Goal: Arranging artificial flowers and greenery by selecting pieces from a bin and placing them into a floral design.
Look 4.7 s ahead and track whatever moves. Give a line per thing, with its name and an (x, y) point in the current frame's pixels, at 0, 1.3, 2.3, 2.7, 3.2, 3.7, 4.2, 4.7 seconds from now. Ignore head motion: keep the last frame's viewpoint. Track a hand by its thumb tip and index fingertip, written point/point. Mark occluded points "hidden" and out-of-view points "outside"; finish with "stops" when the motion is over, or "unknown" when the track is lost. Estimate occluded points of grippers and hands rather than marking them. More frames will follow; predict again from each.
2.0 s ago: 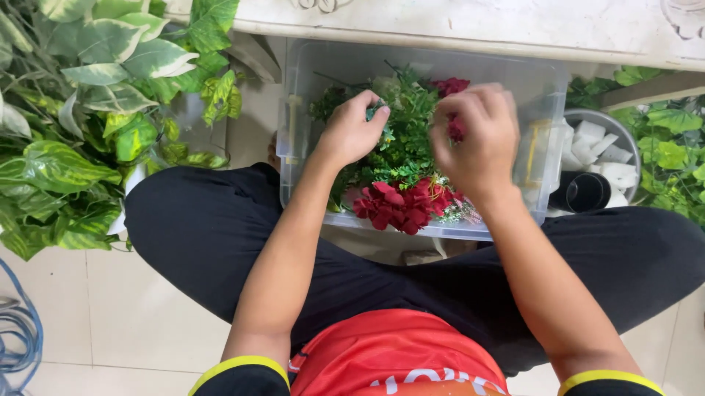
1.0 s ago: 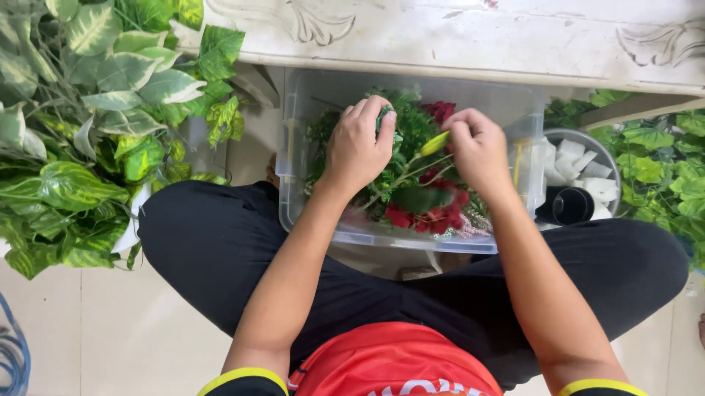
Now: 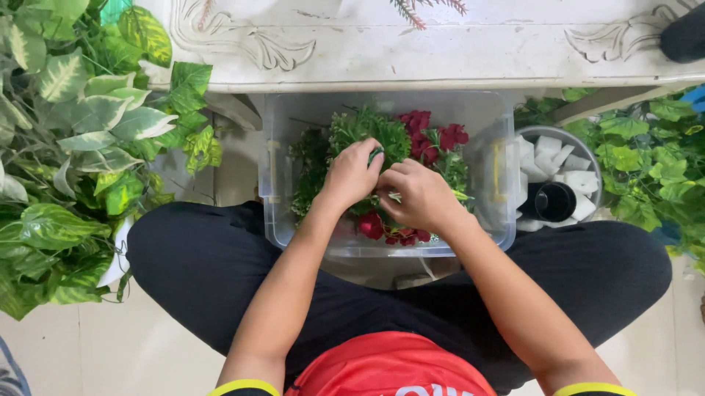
pale stem with long green leaves: hidden (443, 139) (420, 140) (403, 133) (409, 137) (423, 180) (411, 163) (407, 161)
dark green sprig with yellow bud: (376, 154) (386, 144) (400, 152) hidden hidden hidden hidden hidden
left hand: (379, 156)/(378, 154) (398, 139)/(400, 138) (386, 119)/(390, 121) (347, 107)/(356, 105) (365, 116)/(316, 101) (420, 185)/(442, 179) (419, 152)/(412, 144) (414, 145)/(385, 135)
right hand: (379, 197)/(388, 190) (442, 151)/(447, 156) (455, 146)/(427, 136) (470, 127)/(463, 107) (434, 151)/(427, 151) (419, 162)/(415, 178) (456, 147)/(442, 117) (434, 155)/(438, 119)

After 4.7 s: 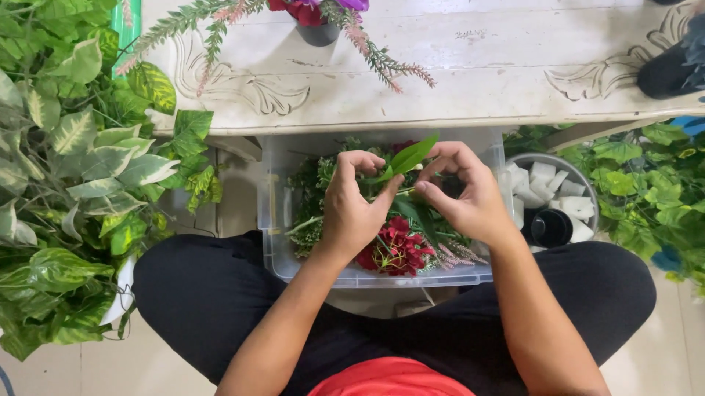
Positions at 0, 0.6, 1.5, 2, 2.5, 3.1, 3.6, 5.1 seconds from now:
pale stem with long green leaves: (394, 191) (399, 191) (396, 180) stops
left hand: (400, 177)/(372, 169) (393, 191)/(413, 190) (399, 182)/(400, 179) (396, 181)/(395, 178) (398, 183)/(397, 182) (400, 184)/(397, 184) (399, 182)/(405, 179) (398, 184)/(406, 181)
right hand: (419, 186)/(422, 153) (423, 180)/(429, 148) (442, 174)/(437, 168) (429, 178)/(421, 169) (428, 180)/(421, 175) (429, 185)/(421, 178) (421, 181)/(417, 171) (417, 178)/(430, 146)

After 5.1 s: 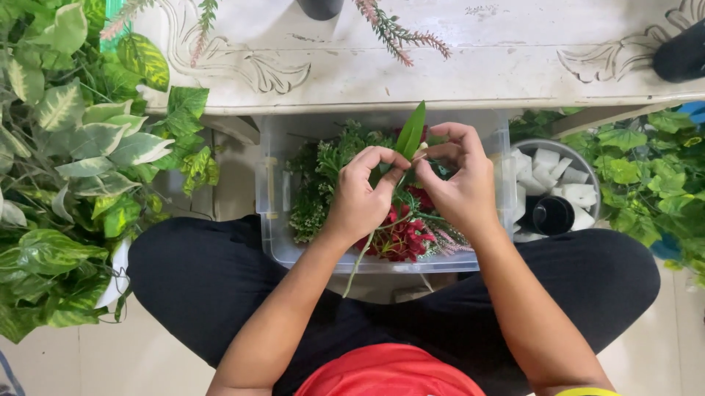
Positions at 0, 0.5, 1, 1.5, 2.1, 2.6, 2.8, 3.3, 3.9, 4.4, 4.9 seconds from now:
pale stem with long green leaves: (399, 163) (391, 156) (389, 156) (385, 155) (365, 149) (364, 149) (364, 146) (358, 146) (366, 149) (357, 148) (355, 149)
dark green sprig with yellow bud: hidden hidden hidden hidden (392, 163) (389, 164) (389, 160) (385, 159) (390, 165) (381, 165) (376, 165)
left hand: (400, 172)/(408, 169) (387, 167)/(394, 170) (396, 164)/(400, 157) (397, 160)/(397, 158) (372, 157)/(374, 155) (371, 159)/(372, 156) (372, 157)/(372, 154) (370, 158)/(370, 157) (373, 161)/(371, 160) (363, 160)/(361, 162) (357, 162)/(355, 164)
right hand: (420, 165)/(434, 132) (397, 189)/(400, 152) (399, 179)/(412, 136) (389, 191)/(399, 150) (421, 161)/(417, 150) (392, 180)/(401, 170) (398, 179)/(411, 176) (401, 183)/(411, 167) (396, 186)/(403, 164) (414, 175)/(422, 169) (435, 169)/(435, 162)

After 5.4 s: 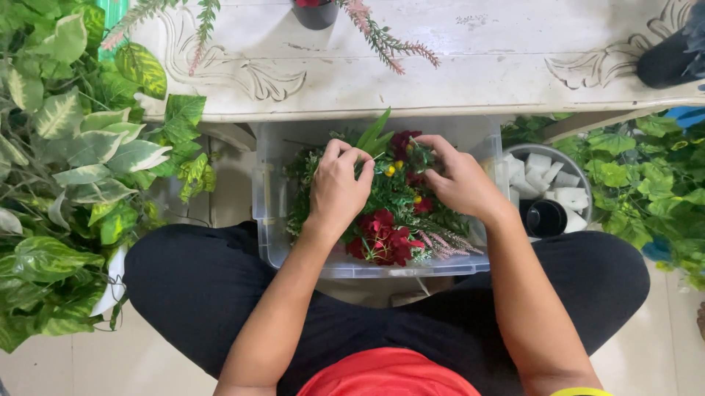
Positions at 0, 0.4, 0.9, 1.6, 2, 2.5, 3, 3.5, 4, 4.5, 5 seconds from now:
pale stem with long green leaves: (366, 152) (376, 151) (377, 151) (378, 153) (379, 153) (383, 152) (388, 153) (390, 154) (391, 156) (383, 159) (386, 159)
dark green sprig with yellow bud: (386, 171) (398, 176) (399, 178) (401, 177) (403, 177) (405, 179) hidden hidden hidden hidden hidden
green sprig with small yellow buds: (419, 156) (426, 167) (424, 165) (428, 162) (429, 163) (428, 165) (425, 169) (423, 171) (419, 176) (408, 179) (411, 152)
left hand: (368, 165)/(366, 165) (377, 168)/(376, 168) (378, 168)/(377, 167) (379, 169)/(380, 167) (380, 168)/(381, 167) (384, 167)/(384, 166) (391, 168)/(394, 165) (391, 169)/(401, 163) (396, 170)/(396, 171) (388, 169)/(388, 170) (393, 170)/(392, 172)
right hand: (433, 177)/(418, 147) (418, 160)/(416, 176) (410, 174)/(409, 158) (419, 166)/(417, 158) (416, 160)/(413, 153) (414, 160)/(411, 155) (406, 167)/(404, 161) (406, 171)/(404, 165) (402, 182)/(402, 174) (393, 173)/(399, 175) (391, 180)/(401, 184)

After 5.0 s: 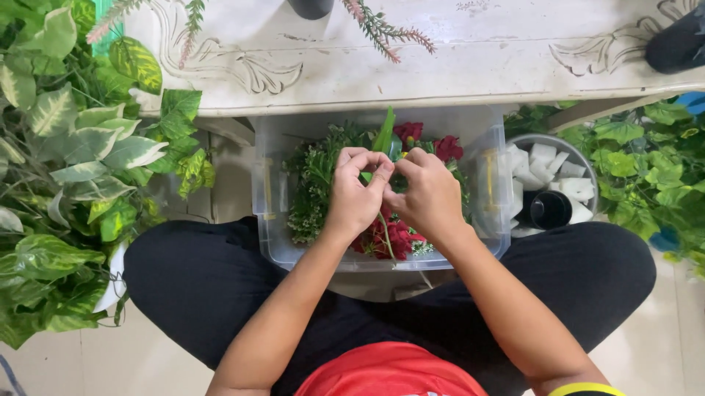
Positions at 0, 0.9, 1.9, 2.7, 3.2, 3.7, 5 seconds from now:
pale stem with long green leaves: (382, 154) (375, 161) (375, 167) (364, 149) (363, 147) (362, 147) (348, 148)
green sprig with small yellow buds: (408, 146) (402, 150) (404, 159) (393, 156) (394, 154) (395, 159) (393, 177)
green sprig with bright yellow flowers: hidden hidden hidden (422, 125) (436, 137) (447, 148) (444, 142)
left hand: (390, 165)/(389, 167) (385, 161)/(387, 155) (384, 168)/(387, 168) (378, 160)/(382, 159) (384, 167)/(387, 169) (383, 171)/(389, 173) (374, 154)/(374, 154)
right hand: (388, 175)/(398, 179) (399, 178)/(391, 182) (409, 186)/(413, 183) (431, 136)/(431, 125) (419, 154)/(417, 130) (431, 165)/(428, 133) (414, 170)/(429, 119)

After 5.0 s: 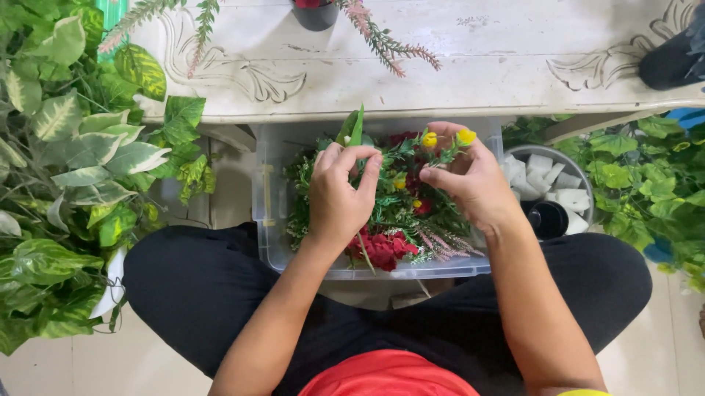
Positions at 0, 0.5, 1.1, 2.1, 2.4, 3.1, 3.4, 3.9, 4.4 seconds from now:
pale stem with long green leaves: (352, 152) (368, 157) (370, 156) (372, 159) (375, 159) (380, 165) (377, 165) (379, 165) (386, 166)
green sprig with small yellow buds: (397, 181) (402, 195) (408, 191) (407, 197) hidden hidden hidden hidden hidden
green sprig with bright yellow flowers: (446, 147) (457, 149) (448, 153) (432, 159) (435, 157) (402, 137) (410, 135) (413, 137) (410, 132)
left hand: (378, 159)/(377, 158) (397, 178)/(395, 174) (394, 175)/(402, 168) (395, 176)/(399, 173) (400, 179)/(403, 172) (399, 175)/(401, 176) (392, 171)/(393, 170) (398, 172)/(394, 168) (401, 178)/(397, 173)
right hand: (416, 175)/(432, 125) (420, 167)/(433, 145) (416, 169)/(423, 147) (409, 176)/(407, 155) (411, 178)/(409, 152) (411, 173)/(425, 129) (418, 163)/(449, 127) (416, 167)/(441, 142) (428, 155)/(461, 139)

